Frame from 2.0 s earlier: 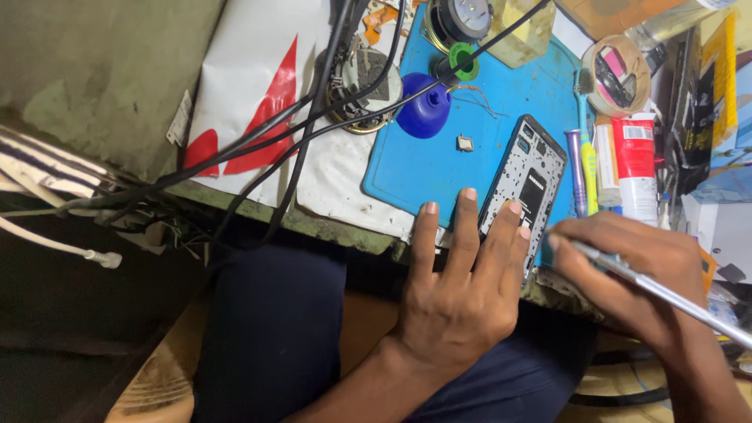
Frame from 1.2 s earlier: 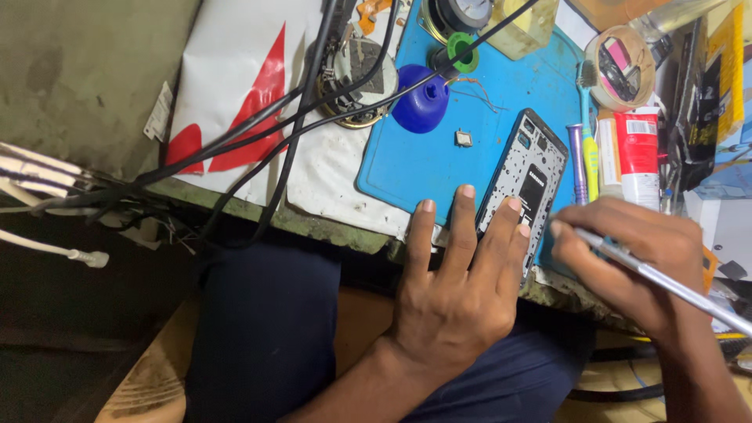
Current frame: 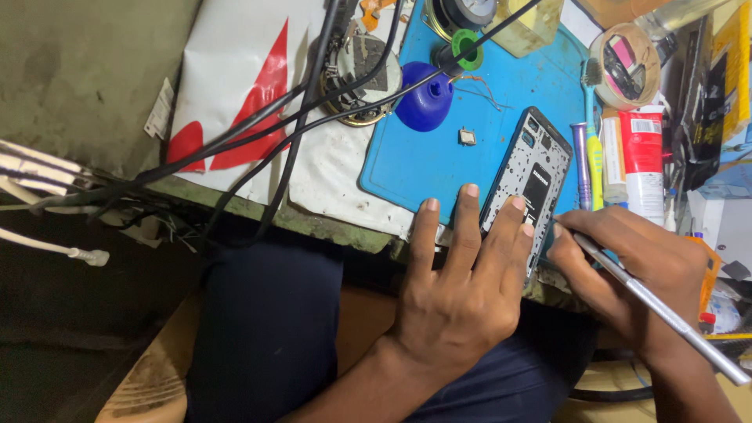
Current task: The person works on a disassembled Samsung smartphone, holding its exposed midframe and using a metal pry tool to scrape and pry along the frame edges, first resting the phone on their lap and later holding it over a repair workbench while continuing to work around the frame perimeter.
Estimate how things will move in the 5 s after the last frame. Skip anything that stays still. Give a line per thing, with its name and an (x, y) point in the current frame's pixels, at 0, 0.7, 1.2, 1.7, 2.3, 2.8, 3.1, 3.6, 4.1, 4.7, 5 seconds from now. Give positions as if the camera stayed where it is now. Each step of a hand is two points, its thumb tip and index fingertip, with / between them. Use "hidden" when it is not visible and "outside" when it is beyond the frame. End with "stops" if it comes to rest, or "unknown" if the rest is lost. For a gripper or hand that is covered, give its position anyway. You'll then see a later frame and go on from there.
silver metal pry knife: (652, 303) (657, 288) (656, 292) (652, 291) (656, 291) (652, 320) (650, 313) (646, 308) (651, 314) (651, 329) (651, 341)
right hand: (558, 240)/(567, 223) (565, 230)/(571, 214) (564, 233)/(572, 218) (558, 239)/(566, 225) (561, 248)/(566, 235) (558, 255)/(565, 241) (559, 252)/(566, 239) (562, 252)/(569, 239) (557, 264)/(563, 250) (553, 276)/(561, 259) (553, 290)/(560, 270)

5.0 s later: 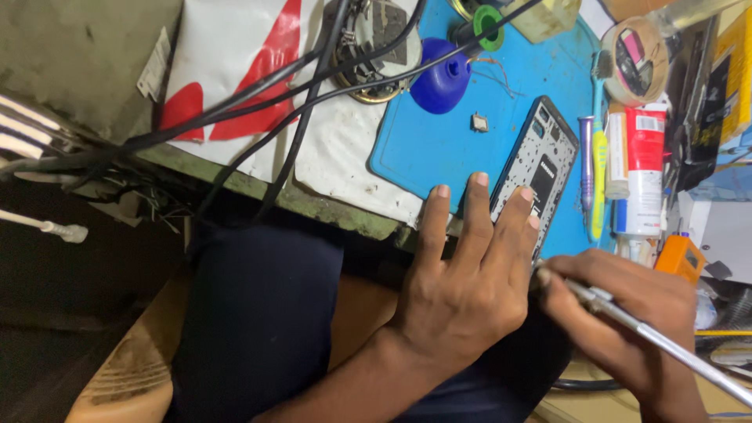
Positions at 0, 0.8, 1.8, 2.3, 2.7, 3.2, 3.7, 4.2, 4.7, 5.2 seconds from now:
disassembled Samsung phone midframe: (533, 179) (534, 180) (544, 200) (576, 216) (542, 209) (524, 200) (567, 262) (357, 366) (360, 359) (372, 372)
silver metal pry knife: (649, 334) (648, 326) (595, 329) (539, 327) (526, 323) (534, 149) (499, 125) stops
left hand: (520, 240)/(519, 211) (521, 243)/(512, 222) (532, 277)/(550, 242) (576, 274)/(605, 221) (555, 244)/(563, 211) (547, 212)/(581, 127) (616, 235)/(569, 202) (372, 330)/(361, 323) (374, 331)/(361, 322) (385, 341)/(377, 328)
right hand: (549, 281)/(558, 262) (552, 268)/(559, 254) (624, 284)/(618, 282) (594, 282)/(587, 280) (617, 285)/(616, 270) (584, 242)/(572, 279) (536, 328)/(527, 297) (385, 370)/(379, 388) (385, 366)/(379, 367) (408, 337)/(399, 329)

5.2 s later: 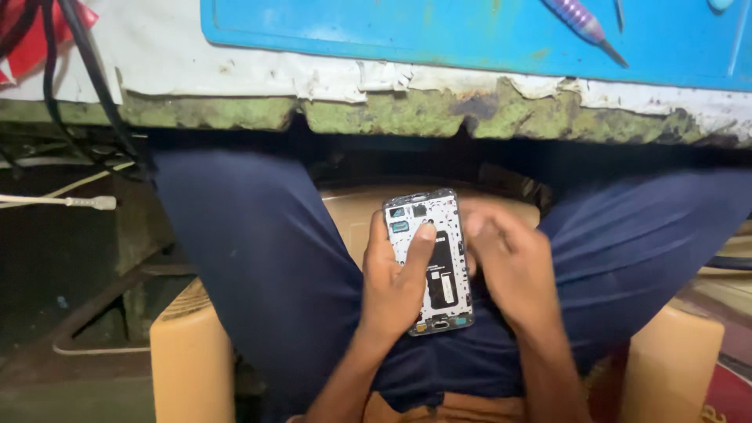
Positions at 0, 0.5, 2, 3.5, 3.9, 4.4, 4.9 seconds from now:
disassembled Samsung phone midframe: (429, 262) (448, 278) (467, 319) (461, 165) (432, 178) (429, 162) (429, 164)
silver metal pry knife: outside outside outside outside outside (590, 212) (573, 215)
purple precision screwdriver: (570, 12) (570, 12) (570, 12) outside outside stops
left hand: (431, 228)/(425, 217) (452, 248)/(444, 230) (483, 300)/(478, 281) (460, 102)/outside (433, 123)/(437, 42) (431, 115)/(414, 14) (432, 118)/(416, 23)
right hand: (467, 220)/(459, 214) (487, 231)/(481, 257) (541, 287)/(524, 268) outside outside (542, 155)/(583, 129) (523, 156)/(559, 119)

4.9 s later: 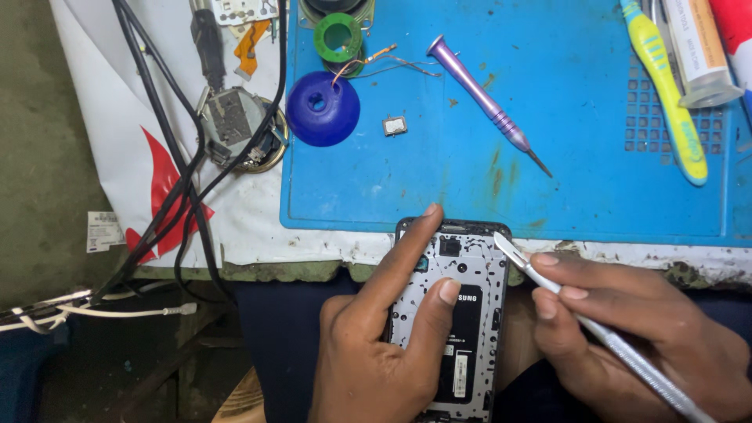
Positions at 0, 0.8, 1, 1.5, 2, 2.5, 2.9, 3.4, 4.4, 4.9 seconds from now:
disassembled Samsung phone midframe: (449, 327) (451, 325) (452, 322) (452, 323) (451, 321) (453, 318) (455, 316) (454, 314) (463, 315) (463, 314)
silver metal pry knife: (611, 338) (604, 346) (586, 345) (590, 344) (590, 339) (592, 338) (577, 342) (595, 338) (573, 346) (588, 339)
left hand: (450, 285)/(436, 211) (452, 289)/(435, 210) (453, 285)/(433, 209) (452, 284)/(431, 211) (451, 283)/(431, 210) (455, 286)/(432, 214) (454, 285)/(431, 213) (454, 285)/(426, 215) (457, 287)/(426, 227) (455, 287)/(425, 219)
right hand: (541, 303)/(570, 276) (537, 289)/(575, 286) (526, 290)/(564, 287) (528, 282)/(569, 283) (530, 284)/(569, 285) (533, 285)/(569, 286) (514, 277)/(550, 286) (530, 290)/(577, 288) (528, 311)/(552, 283) (523, 284)/(560, 276)

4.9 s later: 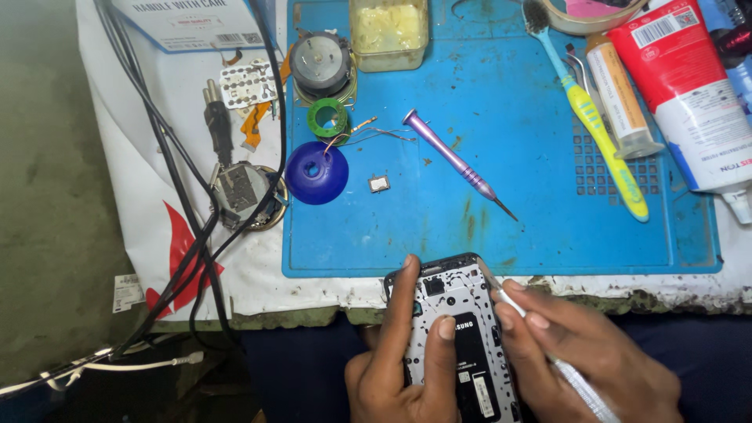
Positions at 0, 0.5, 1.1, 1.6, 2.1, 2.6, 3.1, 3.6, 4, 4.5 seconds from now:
disassembled Samsung phone midframe: (454, 350) (453, 349) (445, 353) (440, 358) (426, 362) (423, 363) stops
silver metal pry knife: (563, 368) (566, 368) (584, 342) (639, 291) (634, 316) (619, 336) (605, 345) (604, 335) (587, 327) (594, 310)
left hand: (445, 324)/(413, 263) (444, 324)/(413, 265) (443, 324)/(414, 254) (440, 318)/(390, 237) (431, 322)/(392, 240) (425, 326)/(391, 244) (425, 325)/(393, 242) stops
right hand: (506, 318)/(535, 310) (517, 317)/(545, 321) (516, 298)/(545, 297) (533, 276)/(550, 277) (529, 295)/(553, 289) (523, 305)/(552, 305) (506, 313)/(531, 309) (503, 303)/(532, 301) (494, 305)/(512, 297) (498, 296)/(514, 291)

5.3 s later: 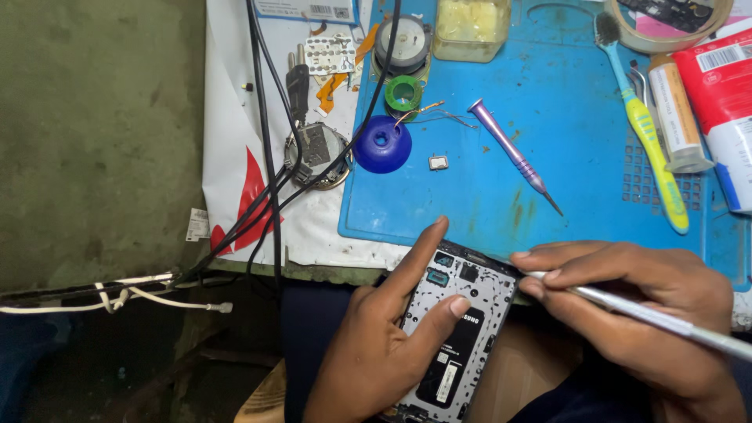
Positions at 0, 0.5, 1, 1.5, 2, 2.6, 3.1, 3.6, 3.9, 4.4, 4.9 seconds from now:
silver metal pry knife: (629, 309) (601, 347) (592, 347) (602, 348) (577, 356) (585, 344) (580, 348) (581, 348) (579, 347) (581, 346) (569, 357)
left hand: (459, 304)/(437, 223) (460, 308)/(440, 224) (460, 310)/(444, 232) stops
right hand: (548, 292)/(556, 275) (534, 320)/(532, 293) (521, 316)/(521, 294) (526, 319)/(530, 299) (504, 311)/(514, 291) (516, 320)/(516, 291) (511, 320)/(514, 292) (511, 319)/(516, 295) (512, 321)/(516, 294) (512, 319)/(516, 293) (502, 316)/(511, 294)

